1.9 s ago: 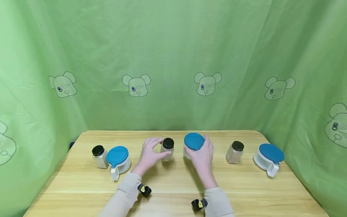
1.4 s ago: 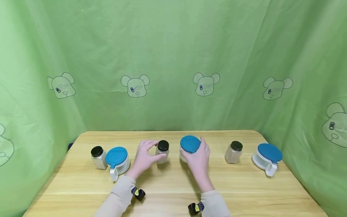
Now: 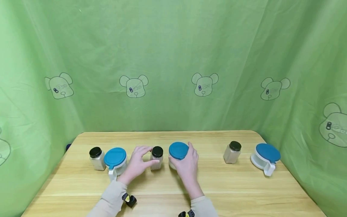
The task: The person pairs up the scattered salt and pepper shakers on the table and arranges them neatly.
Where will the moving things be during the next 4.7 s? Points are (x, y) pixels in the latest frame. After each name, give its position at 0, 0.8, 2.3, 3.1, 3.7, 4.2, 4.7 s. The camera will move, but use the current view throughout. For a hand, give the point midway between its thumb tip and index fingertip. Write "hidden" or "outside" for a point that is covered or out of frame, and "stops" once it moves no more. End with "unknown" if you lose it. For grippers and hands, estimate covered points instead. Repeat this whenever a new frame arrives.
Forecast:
white seasoning pot with blue lid: (178, 155) (178, 158) (174, 160) (174, 161) (174, 161) (176, 164) (176, 164)
right hand: (188, 148) (186, 150) (181, 152) (181, 154) (181, 152) (187, 147) (193, 145)

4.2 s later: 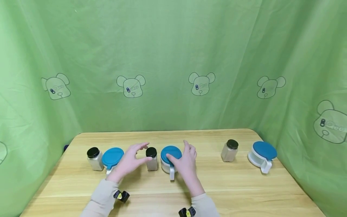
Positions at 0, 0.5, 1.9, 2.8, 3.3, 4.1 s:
left hand: (159, 149) (160, 147) (182, 149) (201, 144) (212, 141) (227, 141)
right hand: (185, 146) (190, 144) (210, 150) (224, 148) (237, 140) (255, 135)

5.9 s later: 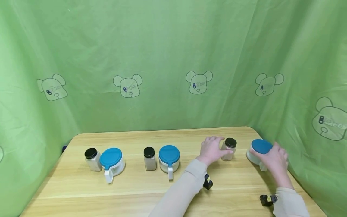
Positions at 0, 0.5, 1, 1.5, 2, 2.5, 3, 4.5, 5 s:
glass shaker with black lid: (228, 149) (229, 149) (228, 149) (229, 149) (230, 150) (227, 149) (224, 150) (213, 151) (212, 152)
white seasoning pot with blue lid: (260, 151) (260, 151) (261, 151) (261, 150) (260, 149) (258, 148) (255, 146) (244, 149) (238, 150)
left hand: (236, 144) (237, 146) (237, 145) (238, 145) (238, 147) (235, 146) (233, 146) (222, 146) (221, 147)
right hand: (271, 145) (271, 147) (270, 148) (270, 147) (269, 147) (267, 146) (264, 144) (250, 144) (245, 146)

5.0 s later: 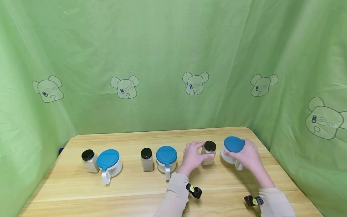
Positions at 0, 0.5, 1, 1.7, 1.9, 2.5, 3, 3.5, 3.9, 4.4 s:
white seasoning pot with blue lid: (233, 149) (228, 151) (225, 153) (221, 155) (221, 155) (220, 156) stops
left hand: (217, 147) (215, 148) stops
right hand: (241, 145) (237, 147) (233, 149) (230, 151) (230, 152) (228, 153) stops

